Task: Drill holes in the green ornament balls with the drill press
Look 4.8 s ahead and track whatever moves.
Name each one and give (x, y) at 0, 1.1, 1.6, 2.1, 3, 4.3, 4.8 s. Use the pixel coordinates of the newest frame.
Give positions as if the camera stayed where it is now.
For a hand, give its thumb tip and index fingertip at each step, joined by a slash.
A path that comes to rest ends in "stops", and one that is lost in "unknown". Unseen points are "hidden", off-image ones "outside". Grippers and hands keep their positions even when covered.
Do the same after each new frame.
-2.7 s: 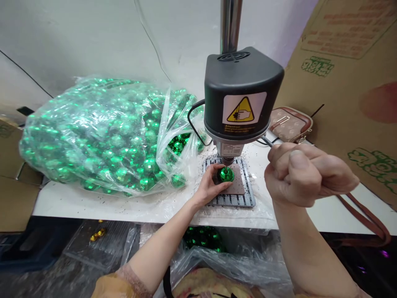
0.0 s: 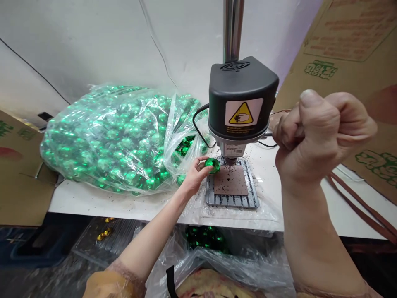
green faceted ornament ball: (212, 166) (229, 175) (229, 176) (230, 176) (230, 176) hidden hidden
green faceted ornament ball: hidden hidden hidden hidden hidden (189, 142) (211, 166)
left hand: (213, 164)/(209, 158) (236, 184)/(228, 168) (235, 184)/(228, 168) (235, 184)/(228, 168) (236, 182)/(228, 168) (191, 151)/(194, 144) (209, 161)/(212, 156)
right hand: (304, 95)/(299, 134) (303, 99)/(302, 140) (297, 136)/(303, 166) (284, 153)/(302, 177) (292, 127)/(301, 161) (302, 91)/(299, 129) (305, 91)/(305, 132)

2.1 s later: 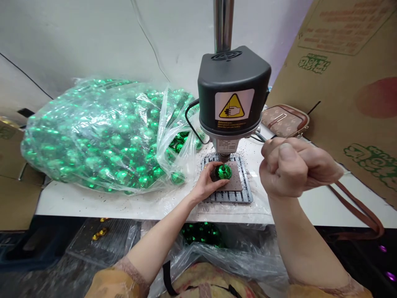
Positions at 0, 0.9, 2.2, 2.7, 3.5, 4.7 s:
drill press feed lever: (261, 138) (262, 134) (261, 129) (261, 129) (266, 131) (278, 130)
green faceted ornament ball: hidden hidden (183, 139) (205, 163) (251, 255) hidden
left hand: (229, 181)/(222, 164) (230, 178)/(222, 164) (185, 148)/(188, 141) (203, 158)/(206, 153) (255, 245)/(260, 246) (212, 188)/(212, 191)
right hand: (275, 149)/(294, 173) (284, 122)/(292, 157) (294, 82)/(291, 124) (297, 82)/(297, 127) (282, 77)/(264, 103) (300, 88)/(290, 134)

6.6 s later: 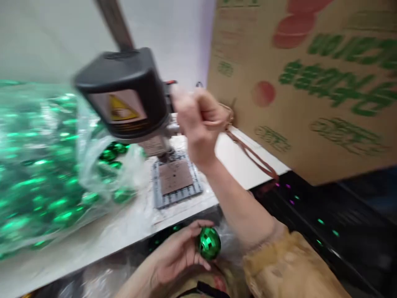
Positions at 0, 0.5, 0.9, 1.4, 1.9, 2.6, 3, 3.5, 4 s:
drill press feed lever: hidden hidden hidden (170, 132) (170, 133) (171, 133) (170, 133) (171, 133) (175, 123)
green faceted ornament ball: (209, 243) (318, 196) hidden hidden hidden hidden hidden hidden hidden
green faceted ornament ball: hidden hidden hidden (116, 155) (125, 159) (165, 174) (170, 173) stops
left hand: (203, 225)/(213, 223) (315, 202)/(299, 194) unknown

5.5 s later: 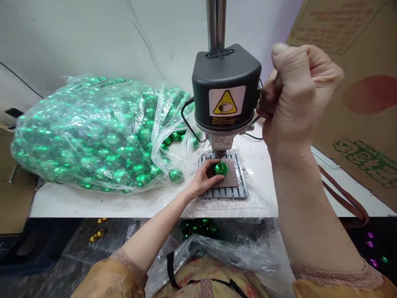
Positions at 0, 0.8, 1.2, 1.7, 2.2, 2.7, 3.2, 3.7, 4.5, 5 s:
drill press feed lever: (257, 118) (253, 129) (254, 131) (253, 133) (253, 135) (254, 125) (253, 124) (252, 123) (253, 124) (255, 124)
green faceted ornament ball: (221, 169) (221, 169) (221, 169) (221, 169) (221, 169) (217, 199) hidden hidden hidden hidden
green faceted ornament ball: hidden hidden hidden hidden hidden hidden hidden (185, 139) (202, 161) (211, 165)
left hand: (225, 176)/(219, 161) (225, 176)/(220, 161) (225, 176)/(219, 161) (225, 176)/(219, 161) (225, 176)/(219, 161) (224, 211)/(216, 193) (206, 226)/(214, 221) (190, 140)/(188, 136) (202, 157)/(203, 150) (213, 163)/(210, 157)
right hand: (277, 43)/(288, 84) (281, 117)/(282, 149) (275, 127)/(291, 157) (268, 141)/(286, 163) (269, 142)/(283, 168) (280, 74)/(288, 116) (283, 73)/(285, 116) (282, 75)/(283, 118) (286, 73)/(286, 117) (288, 73)/(287, 117)

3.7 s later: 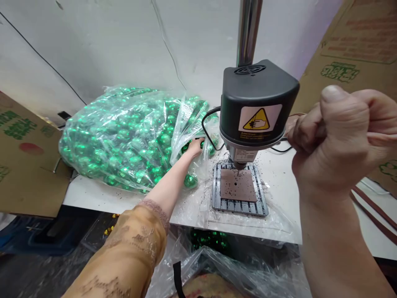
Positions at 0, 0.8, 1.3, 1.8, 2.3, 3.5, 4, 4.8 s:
drill press feed lever: (284, 138) (285, 140) (287, 140) (288, 140) (287, 141) (285, 147) (282, 148) (286, 146)
green faceted ornament ball: (202, 145) (218, 169) (227, 175) (234, 177) (237, 180) stops
left hand: (206, 147)/(205, 142) (220, 165)/(220, 159) (230, 172)/(226, 166) (241, 183)/(235, 169) (243, 186)/(237, 170) stops
right hand: (326, 91)/(324, 136) (331, 90)/(327, 135) (333, 89)/(329, 135) (334, 90)/(331, 136) (335, 88)/(330, 135) (314, 151)/(318, 181) (301, 161)/(320, 188) (316, 138)/(318, 173)

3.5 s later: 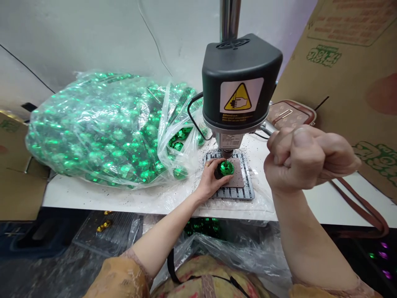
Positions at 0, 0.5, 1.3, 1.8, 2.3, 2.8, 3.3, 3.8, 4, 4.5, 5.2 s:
green faceted ornament ball: (226, 169) (226, 169) (226, 169) (220, 244) hidden hidden hidden hidden hidden hidden hidden
green faceted ornament ball: hidden hidden hidden hidden hidden (181, 140) (203, 158) (216, 164) (220, 165) (226, 169) (226, 168)
left hand: (232, 175)/(225, 160) (232, 175)/(225, 160) (232, 174)/(225, 160) (223, 254)/(224, 232) unknown
right hand: (294, 133)/(298, 163) (282, 144)/(299, 170) (296, 119)/(297, 155) (308, 74)/(311, 122) (312, 74)/(309, 123) (314, 73)/(295, 124) (314, 75)/(300, 125) (315, 74)/(302, 125) (317, 76)/(306, 124) (310, 78)/(304, 129) (298, 130)/(300, 161)

